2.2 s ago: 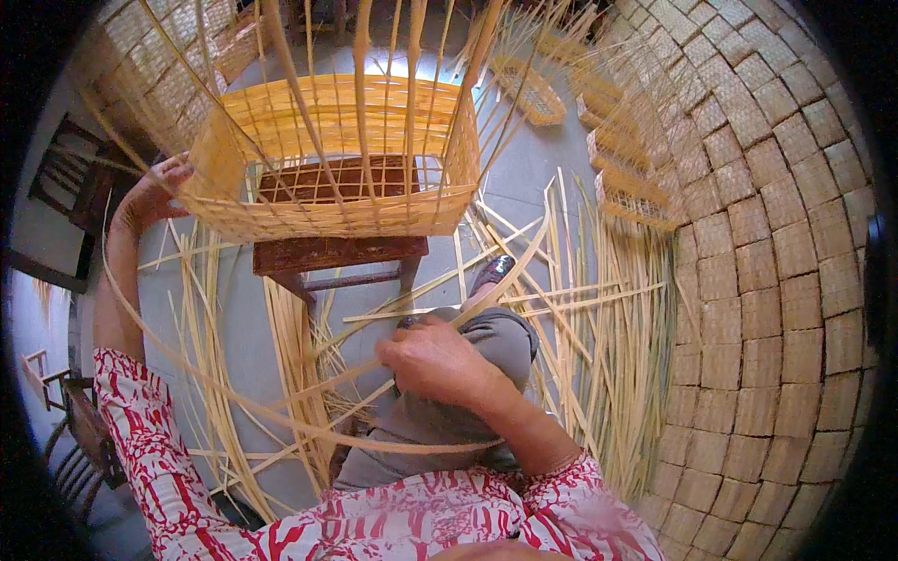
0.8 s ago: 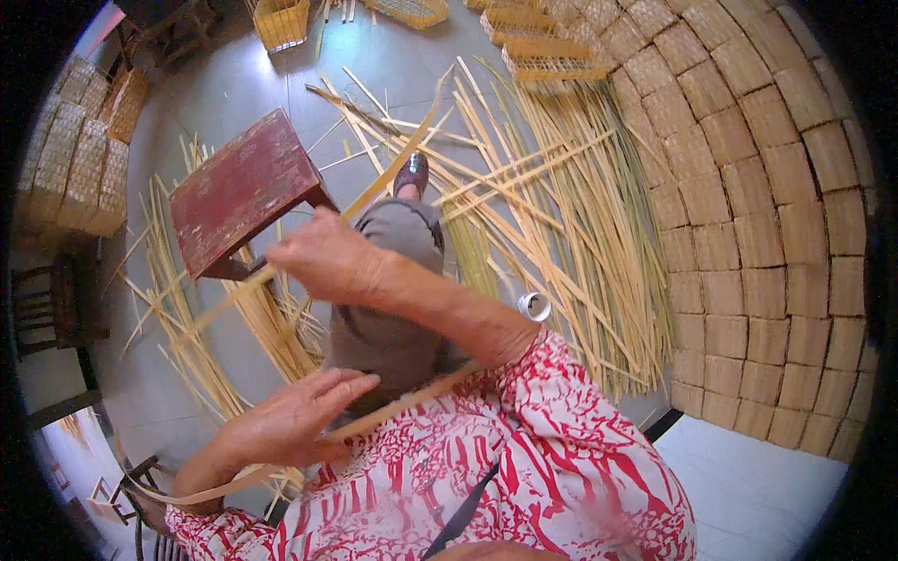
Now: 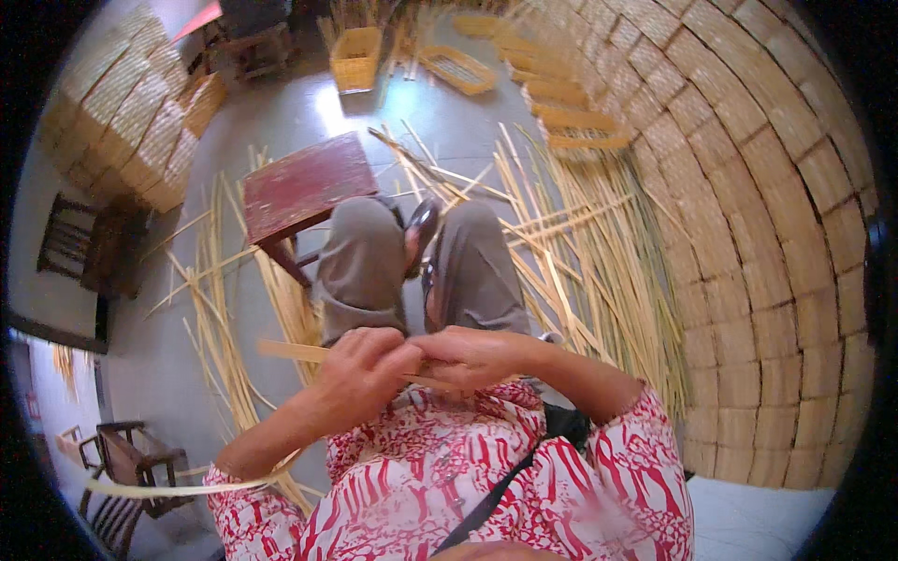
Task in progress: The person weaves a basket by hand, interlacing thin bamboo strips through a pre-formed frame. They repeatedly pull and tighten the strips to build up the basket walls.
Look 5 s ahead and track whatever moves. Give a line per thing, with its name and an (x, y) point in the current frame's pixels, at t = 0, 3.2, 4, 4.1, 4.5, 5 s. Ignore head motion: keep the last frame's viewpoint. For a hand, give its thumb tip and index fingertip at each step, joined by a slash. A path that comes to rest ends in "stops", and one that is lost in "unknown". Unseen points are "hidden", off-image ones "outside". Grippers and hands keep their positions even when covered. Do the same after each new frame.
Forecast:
long flat bamboo strip: (337, 362) (369, 422) (386, 398) (386, 401) (385, 424) (395, 405)
left hand: (403, 380)/(408, 359) (342, 215)/(284, 172) (344, 245)/(349, 231) (345, 252)/(353, 227) (365, 322)/(363, 299) (400, 377)/(416, 369)
right hand: (419, 379)/(418, 373) (747, 103)/(731, 75) (470, 372)/(461, 374) (467, 375)/(460, 378) (476, 358)/(468, 366) (507, 362)/(496, 362)

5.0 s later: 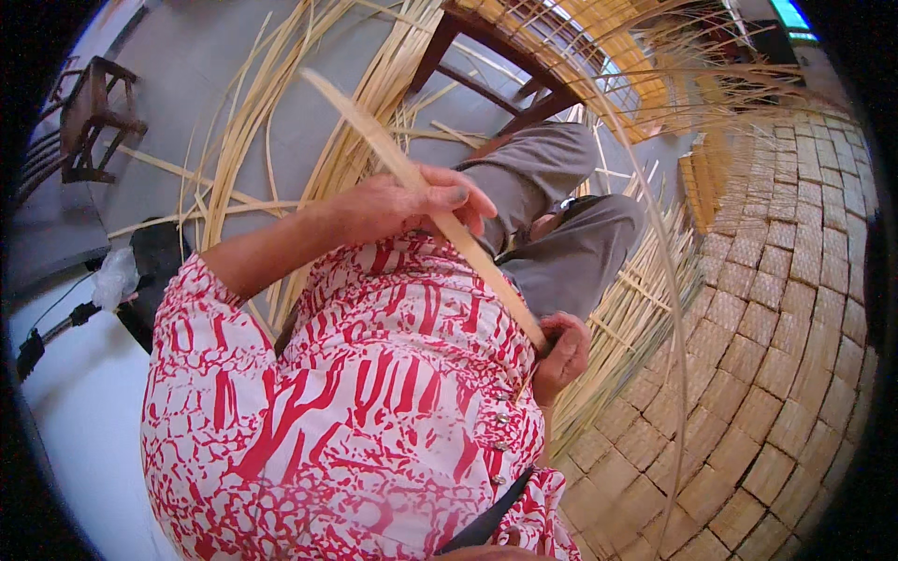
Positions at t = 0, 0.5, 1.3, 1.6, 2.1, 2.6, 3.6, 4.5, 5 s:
long flat bamboo strip: (438, 213) (429, 184) (457, 133) (431, 114) (467, 76) (467, 96) (489, 92) (503, 116) (497, 116)
bunch of bamboo strips: (260, 105) (260, 105) (260, 105) (245, 169) (240, 125) (223, 138) (334, 142) (244, 94) (288, 101)
left hand: (469, 194)/(486, 215) (450, 162)/(474, 187) (322, 198)/(324, 196) (327, 197)/(324, 195) (318, 192)/(319, 192) (299, 194)/(295, 197) (391, 202)/(382, 201) (337, 180)/(339, 182) (346, 174)/(343, 180)
right hand: (579, 330)/(558, 317) (574, 317)/(590, 282) (572, 280)/(570, 289) (569, 280)/(569, 289) (574, 281)/(573, 280) (574, 280)/(573, 281) (578, 296)/(578, 293) (566, 285)/(570, 283) (558, 286)/(567, 293)

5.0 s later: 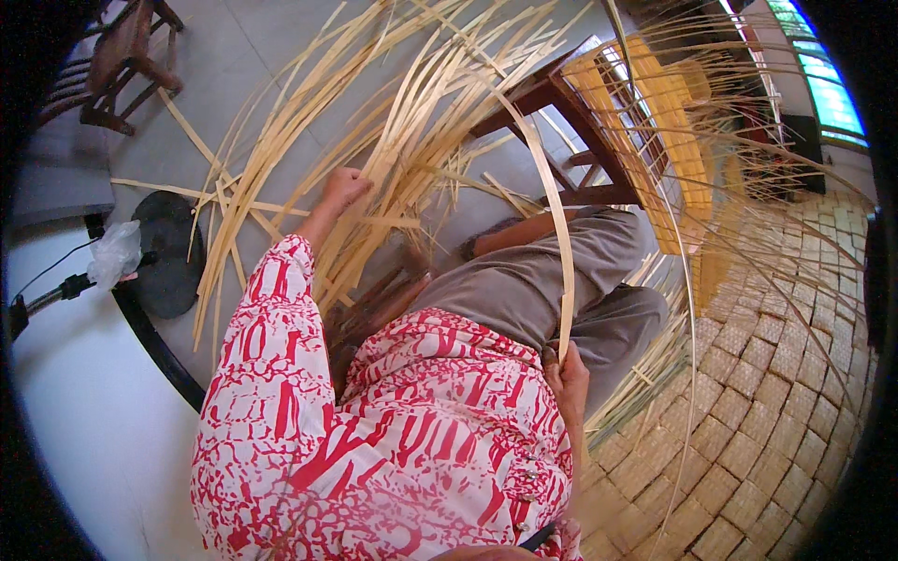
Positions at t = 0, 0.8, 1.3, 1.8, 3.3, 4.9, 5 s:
long flat bamboo strip: (557, 210) (556, 213) (562, 208) (568, 210) (575, 134) (568, 176) (568, 176)
bunch of bamboo strips: (386, 151) (386, 137) (392, 147) (404, 154) (342, 150) (313, 150) (313, 150)
left hand: (371, 185)/(366, 190) (368, 174)/(361, 162) (374, 180)/(374, 175) (384, 182)/(381, 189) (346, 170)/(337, 174) (276, 209)/(271, 198) (276, 209)/(272, 198)
right hand: (550, 351)/(556, 358) (548, 351)/(555, 356) (550, 350)/(555, 352) (554, 350)/(559, 348) (579, 345)/(578, 332) (579, 349)/(585, 328) (579, 350)/(584, 327)

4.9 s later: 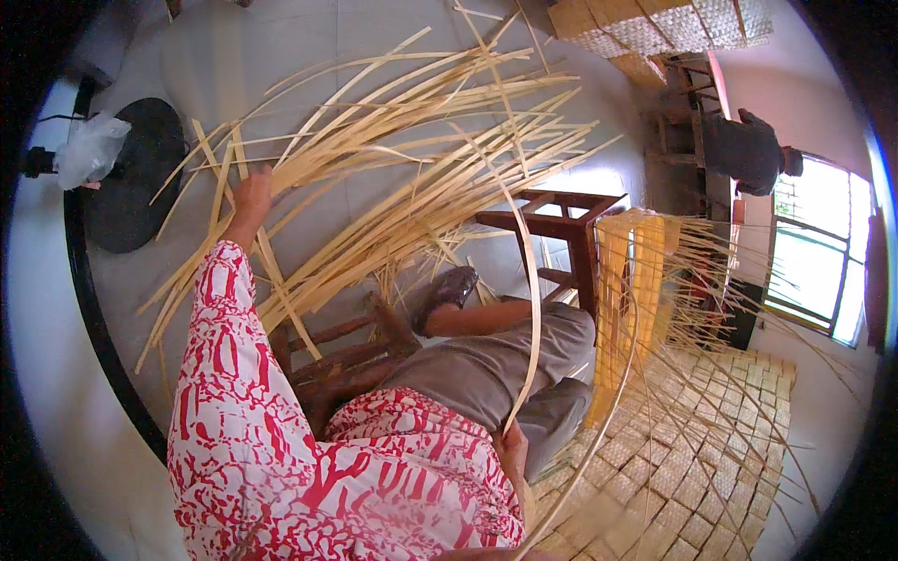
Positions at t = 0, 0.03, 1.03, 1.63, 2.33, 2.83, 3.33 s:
long flat bamboo strip: (535, 288) (535, 287) (512, 296) (514, 299) (501, 299) (487, 337) (449, 301)
bunch of bamboo strips: (323, 151) (323, 151) (324, 132) (305, 156) (290, 99) (326, 138) outside
left hand: (260, 189)/(261, 175) (261, 189)/(262, 175) (280, 155)/(275, 154) (272, 196)/(269, 182) (319, 36)/(343, 47) (318, 130)/(314, 140) outside
right hand: (492, 431)/(502, 415) (492, 432)/(502, 415) (471, 409)/(479, 403) (487, 423)/(493, 412) (467, 415)/(479, 410) (488, 391)/(488, 392) (455, 357)/(455, 354)

